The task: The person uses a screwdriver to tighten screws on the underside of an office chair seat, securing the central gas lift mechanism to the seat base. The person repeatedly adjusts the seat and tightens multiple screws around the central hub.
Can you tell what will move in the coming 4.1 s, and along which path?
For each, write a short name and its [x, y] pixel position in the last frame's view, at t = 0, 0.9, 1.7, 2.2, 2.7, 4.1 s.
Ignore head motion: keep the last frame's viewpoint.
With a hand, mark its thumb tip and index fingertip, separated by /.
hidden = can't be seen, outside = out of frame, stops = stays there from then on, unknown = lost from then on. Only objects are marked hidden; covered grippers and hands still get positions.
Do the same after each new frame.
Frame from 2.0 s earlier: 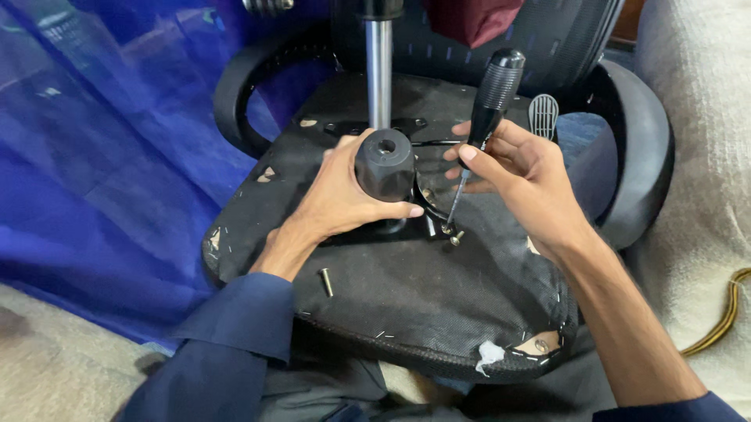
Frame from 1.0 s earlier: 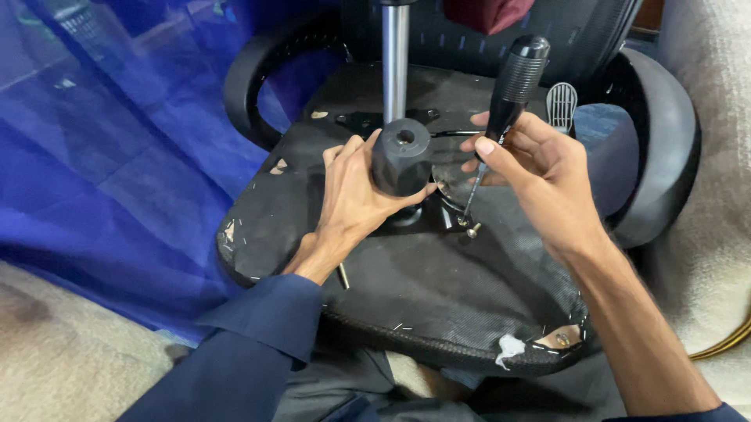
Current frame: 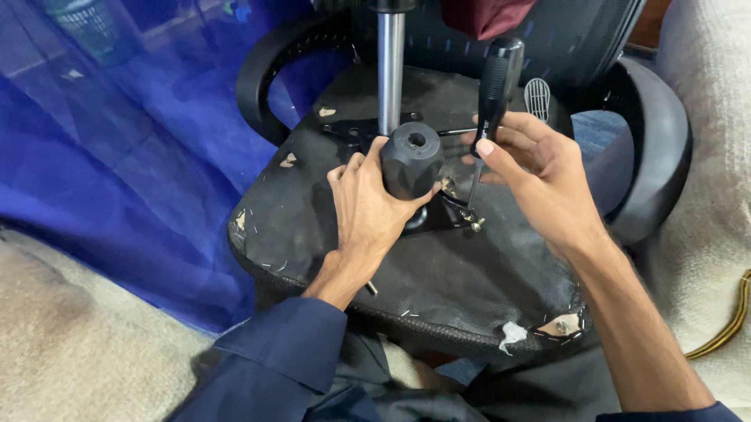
black-handled screwdriver: [490, 111] [477, 110] [485, 106] [496, 104] [516, 87] [437, 104]
chair gas lift mechanism with black plate and knob: [411, 163] [407, 164] [421, 156] [423, 145] stops
left hand: [437, 187]/[390, 139] [469, 202]/[453, 200] [468, 145]/[435, 132] [463, 130]/[440, 128] [449, 133]/[440, 129] [403, 129]/[426, 93]
right hand: [482, 146]/[478, 120] [462, 145]/[459, 128] [470, 138]/[468, 117] [486, 130]/[476, 110] [519, 93]/[492, 85] [389, 174]/[438, 98]

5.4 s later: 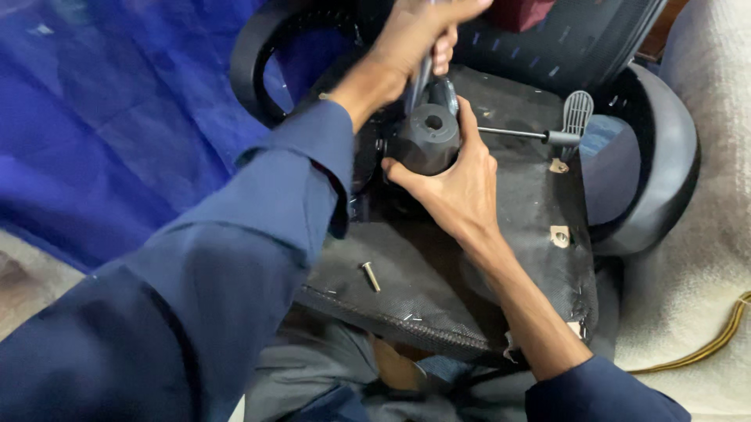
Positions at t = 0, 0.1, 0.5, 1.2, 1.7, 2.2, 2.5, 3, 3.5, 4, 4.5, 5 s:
black-handled screwdriver: [442, 94] [440, 99] [440, 100] [438, 101] [440, 102] [501, 128] [525, 121] [546, 110] [532, 114] [521, 121] [528, 127] [532, 127]
chair gas lift mechanism with black plate and knob: [425, 142] [422, 146] [426, 148] [425, 148] [427, 149] [421, 153] [420, 166] [414, 172] [415, 168] stops
left hand: [475, 6]/[440, 37] outside/[435, 29] outside/[447, 26] outside outside [455, 16]/[445, 5] [421, 138]/[423, 103] [385, 194]/[389, 137] [410, 211]/[382, 165] [485, 226]/[473, 199] [452, 209]/[424, 221] [434, 184]/[396, 144]
right hand: [390, 168]/[454, 99] [388, 170]/[453, 98] [389, 172]/[455, 101] [387, 173]/[453, 104] [386, 176]/[456, 105] [516, 104]/[495, 112] [544, 102]/[523, 91] [545, 111]/[536, 108] [530, 117]/[528, 91] [514, 129]/[512, 98] [522, 129]/[526, 104] [524, 131]/[529, 105]

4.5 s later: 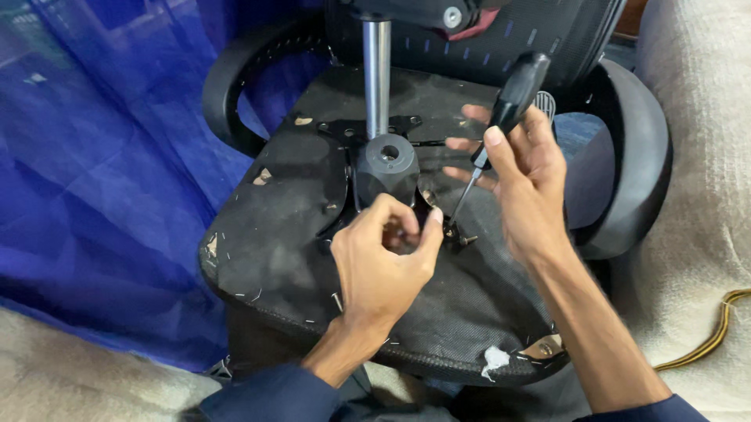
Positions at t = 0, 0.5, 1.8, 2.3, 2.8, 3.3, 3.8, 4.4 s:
black-handled screwdriver: [500, 127] [504, 127] [501, 123] [497, 123] [479, 124] [485, 123] [487, 126] [471, 123]
left hand: [432, 214]/[406, 229] [412, 191]/[372, 154] [425, 221]/[400, 183] [475, 198]/[469, 197] [463, 199]/[469, 182] [459, 197]/[463, 196] [468, 198]/[465, 196] [462, 192]/[463, 192]
right hand: [493, 130]/[496, 104] [496, 132]/[499, 105] [490, 133]/[498, 102] [471, 139]/[509, 101] [467, 149]/[463, 129] [470, 141]/[468, 127] [454, 159]/[466, 136] [449, 155]/[462, 139]

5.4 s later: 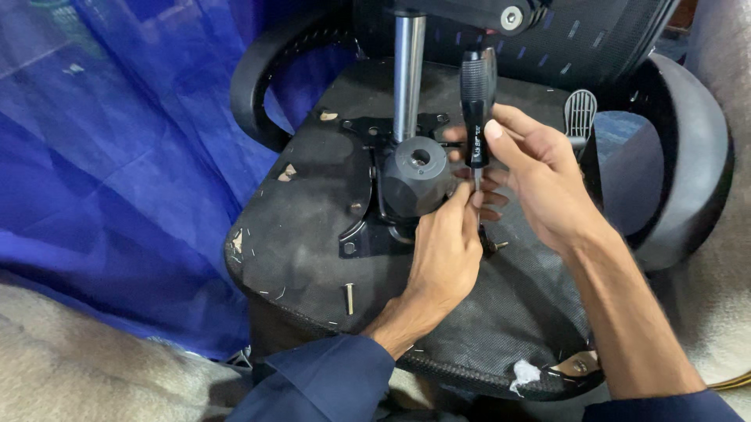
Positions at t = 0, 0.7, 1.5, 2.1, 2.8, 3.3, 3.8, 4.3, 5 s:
black-handled screwdriver: [476, 123] [467, 123] [488, 124] [497, 121] [492, 115] [481, 115] [492, 119] [505, 106] [510, 113]
left hand: [475, 197]/[487, 194] [475, 194]/[485, 195] [471, 236]/[461, 225] [452, 205]/[404, 150] [461, 206]/[415, 164] [435, 125]/[454, 144] [468, 162]/[487, 167] [487, 144]/[505, 144] [489, 150]/[505, 144]
right hand: [494, 127]/[464, 119] [475, 136]/[451, 120] [453, 152]/[470, 133] [489, 136]/[475, 112] [473, 143]/[482, 114] [481, 140]/[472, 111] [465, 151]/[472, 124] [488, 107]/[481, 100] [489, 127]/[487, 114]

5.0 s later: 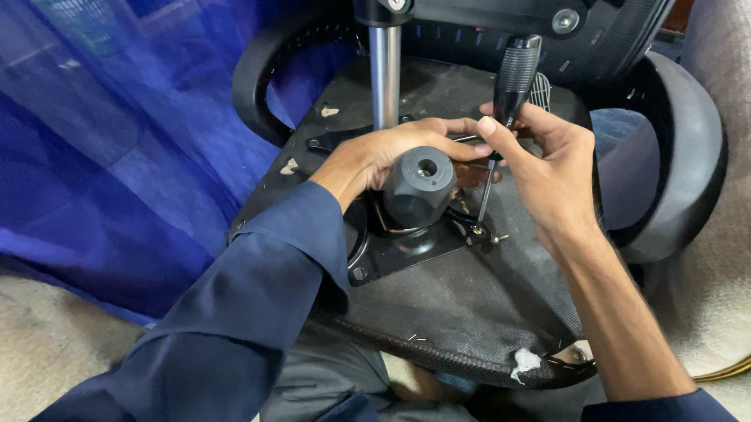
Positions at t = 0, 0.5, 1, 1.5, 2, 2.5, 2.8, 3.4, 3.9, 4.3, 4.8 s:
black-handled screwdriver: [506, 111] [513, 114] [497, 116] [492, 116] [500, 114] [495, 112] [502, 108] [522, 107] [512, 111] stops
left hand: [484, 149]/[501, 143] [485, 146]/[506, 149] [479, 138]/[494, 158] [484, 154]/[495, 155] [486, 141]/[501, 147] [484, 143]/[495, 153] [487, 146]/[504, 145] [487, 147]/[506, 138] [490, 151]/[505, 154] stops
right hand: [485, 125]/[484, 112] [493, 142]/[508, 108] [490, 119]/[474, 114] [477, 114]/[475, 97] [498, 96]/[488, 100] [491, 106]/[482, 89] [486, 117]/[511, 75] [510, 99]/[523, 58] [491, 121]/[529, 65] [510, 111]/[505, 84] [484, 123]/[517, 92]

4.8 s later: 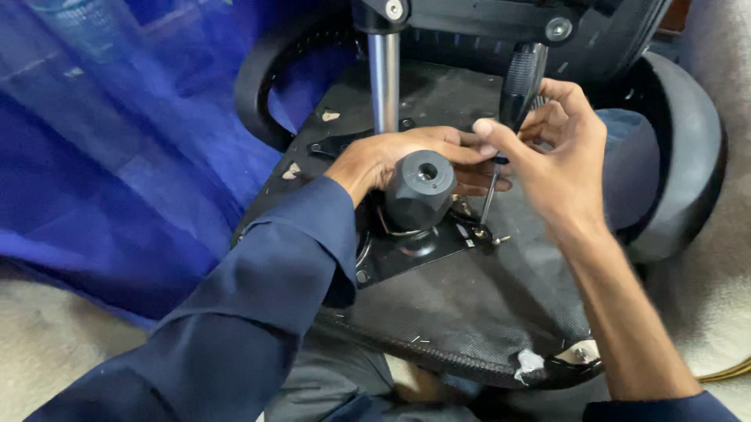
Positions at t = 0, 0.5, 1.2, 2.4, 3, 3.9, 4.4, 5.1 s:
black-handled screwdriver: [512, 115] [507, 117] [499, 122] [503, 112] [517, 100] [503, 112] [487, 109] [478, 118]
left hand: [492, 151]/[505, 161] [486, 145]/[504, 159] [487, 149]/[500, 162] [483, 143]/[499, 160] [468, 112]/[494, 128] [485, 229]/[457, 188] [484, 191]/[480, 174] [482, 188]/[470, 172]
right hand: [485, 126]/[518, 94] [487, 130]/[500, 103] [481, 128]/[498, 95] [489, 118]/[485, 98] [500, 89]/[508, 66] [476, 125]/[510, 78] [466, 134]/[473, 106] [455, 146]/[466, 125]

